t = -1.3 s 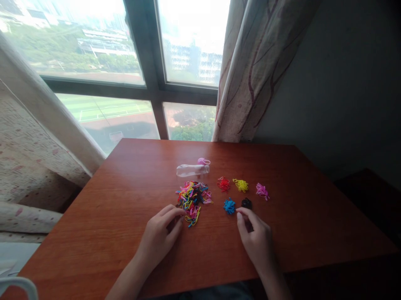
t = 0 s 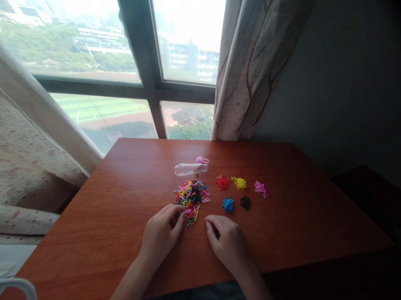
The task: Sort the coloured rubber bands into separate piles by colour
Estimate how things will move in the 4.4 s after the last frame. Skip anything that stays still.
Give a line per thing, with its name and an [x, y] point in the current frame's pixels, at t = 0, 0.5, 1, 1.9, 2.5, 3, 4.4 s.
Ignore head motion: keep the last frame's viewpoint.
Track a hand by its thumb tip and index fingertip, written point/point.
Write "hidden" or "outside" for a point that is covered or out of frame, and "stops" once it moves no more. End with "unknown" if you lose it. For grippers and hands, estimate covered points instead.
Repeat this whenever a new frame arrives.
pink rubber band: [187, 212] [187, 211] [190, 213] [200, 221] [255, 200] [265, 191] hidden
left hand: [184, 214]/[185, 215] [182, 213]/[184, 214] [185, 216]/[187, 217] [189, 221]/[192, 219] [181, 222]/[185, 222] stops
right hand: [211, 224]/[204, 224] [211, 224]/[204, 225] [210, 223]/[203, 224] [207, 224]/[202, 225] [260, 205]/[258, 204] [269, 190]/[268, 189] [220, 230]/[209, 229]

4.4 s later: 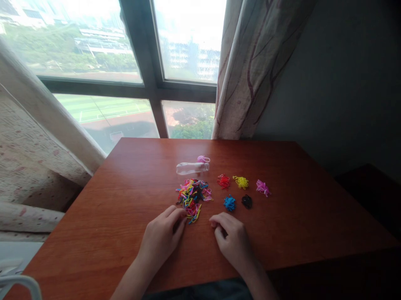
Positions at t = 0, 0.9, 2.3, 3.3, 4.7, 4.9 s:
yellow rubber band: [199, 211] [199, 211] [199, 211] [199, 211] [196, 219] [195, 218]
left hand: [184, 219]/[186, 219] [183, 217]/[185, 219] [203, 196]/[207, 195] [185, 216]/[189, 216] stops
right hand: [221, 228]/[211, 227] [221, 228]/[211, 226] [220, 227]/[210, 227] [195, 227]/[198, 225] [204, 219]/[199, 221] [204, 219]/[200, 221]

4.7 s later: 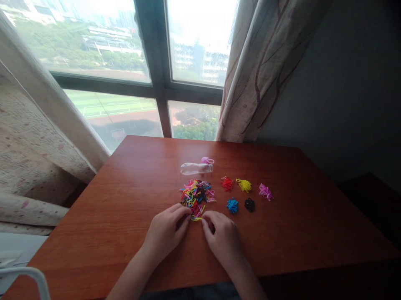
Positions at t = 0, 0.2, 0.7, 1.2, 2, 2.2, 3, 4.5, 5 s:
yellow rubber band: [199, 219] [199, 219] [200, 217] [222, 203] [248, 185] [247, 185] hidden hidden hidden

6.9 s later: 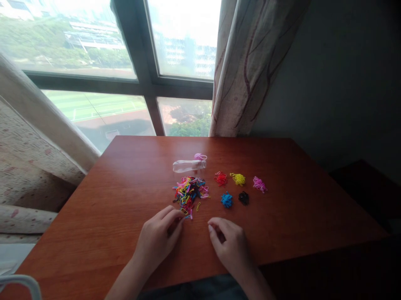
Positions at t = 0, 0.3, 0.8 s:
blue rubber band: [186, 217] [213, 203] [222, 197]
left hand: [181, 220]/[184, 221] [205, 205]/[208, 208] [216, 198]/[218, 200]

